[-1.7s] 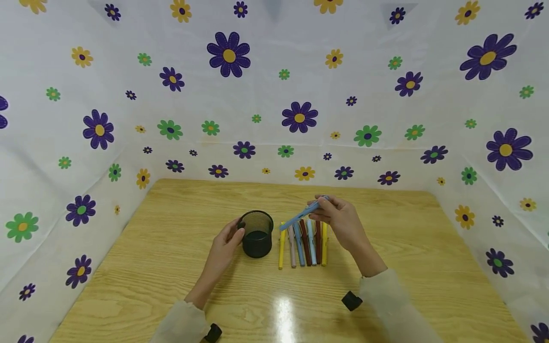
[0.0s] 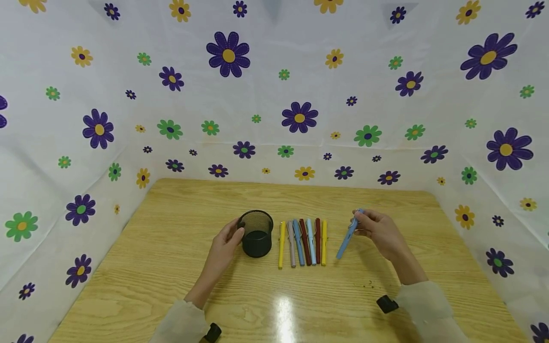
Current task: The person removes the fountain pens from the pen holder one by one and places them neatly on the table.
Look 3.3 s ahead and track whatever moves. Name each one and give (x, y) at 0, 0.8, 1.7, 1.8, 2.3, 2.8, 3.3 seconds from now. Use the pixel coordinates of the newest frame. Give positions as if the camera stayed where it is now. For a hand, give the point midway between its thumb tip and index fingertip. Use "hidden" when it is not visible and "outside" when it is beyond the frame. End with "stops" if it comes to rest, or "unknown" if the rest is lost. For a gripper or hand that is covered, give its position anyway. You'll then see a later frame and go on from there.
blue fountain pen: (349, 234) (342, 239) (339, 241) (339, 241) (335, 241) stops
right hand: (353, 212) (345, 217) (340, 219) (340, 219) (337, 219) stops

